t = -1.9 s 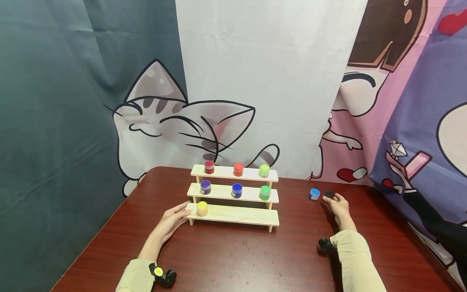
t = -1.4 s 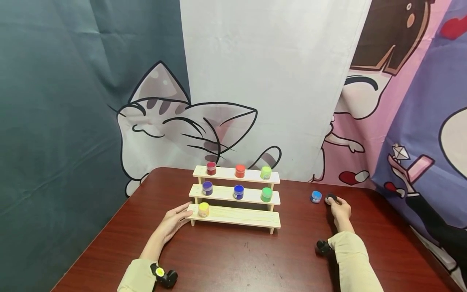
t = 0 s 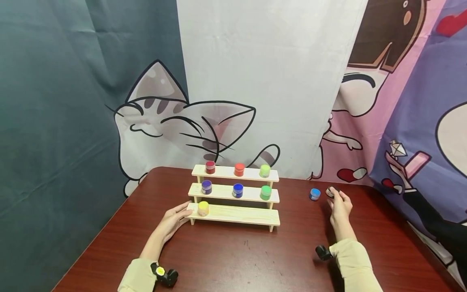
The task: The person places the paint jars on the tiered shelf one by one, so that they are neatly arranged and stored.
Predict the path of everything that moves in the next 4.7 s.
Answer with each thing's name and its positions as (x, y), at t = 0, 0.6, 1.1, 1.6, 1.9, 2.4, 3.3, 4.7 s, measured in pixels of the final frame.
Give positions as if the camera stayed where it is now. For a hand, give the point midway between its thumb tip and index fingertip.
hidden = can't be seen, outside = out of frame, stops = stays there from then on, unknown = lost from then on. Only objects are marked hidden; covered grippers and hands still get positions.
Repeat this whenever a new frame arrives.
black paint jar: (331, 192) (318, 184) (292, 188) (263, 199) (251, 201) (239, 207) (236, 212) (236, 212)
right hand: (336, 189) (321, 181) (296, 186) (264, 196) (253, 200) (241, 206) (235, 211) (248, 197)

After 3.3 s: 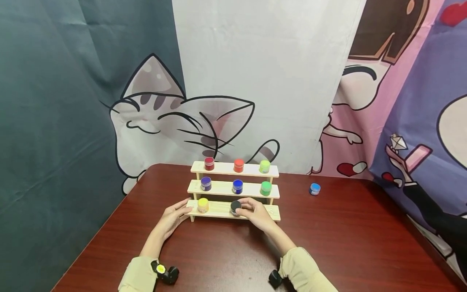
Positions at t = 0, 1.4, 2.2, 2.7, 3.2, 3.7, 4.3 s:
right hand: (235, 208) (248, 194) (292, 171) (321, 174) (322, 179) (318, 186) (315, 188)

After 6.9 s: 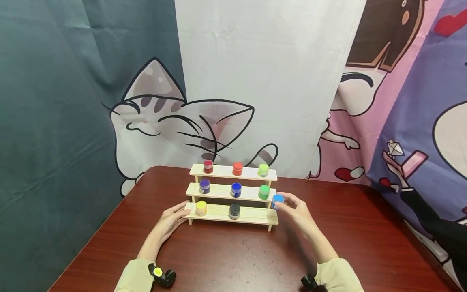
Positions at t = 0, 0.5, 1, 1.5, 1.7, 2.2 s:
light blue paint jar: (277, 202) (266, 211) (263, 214) stops
right hand: (276, 200) (264, 209) (261, 213) stops

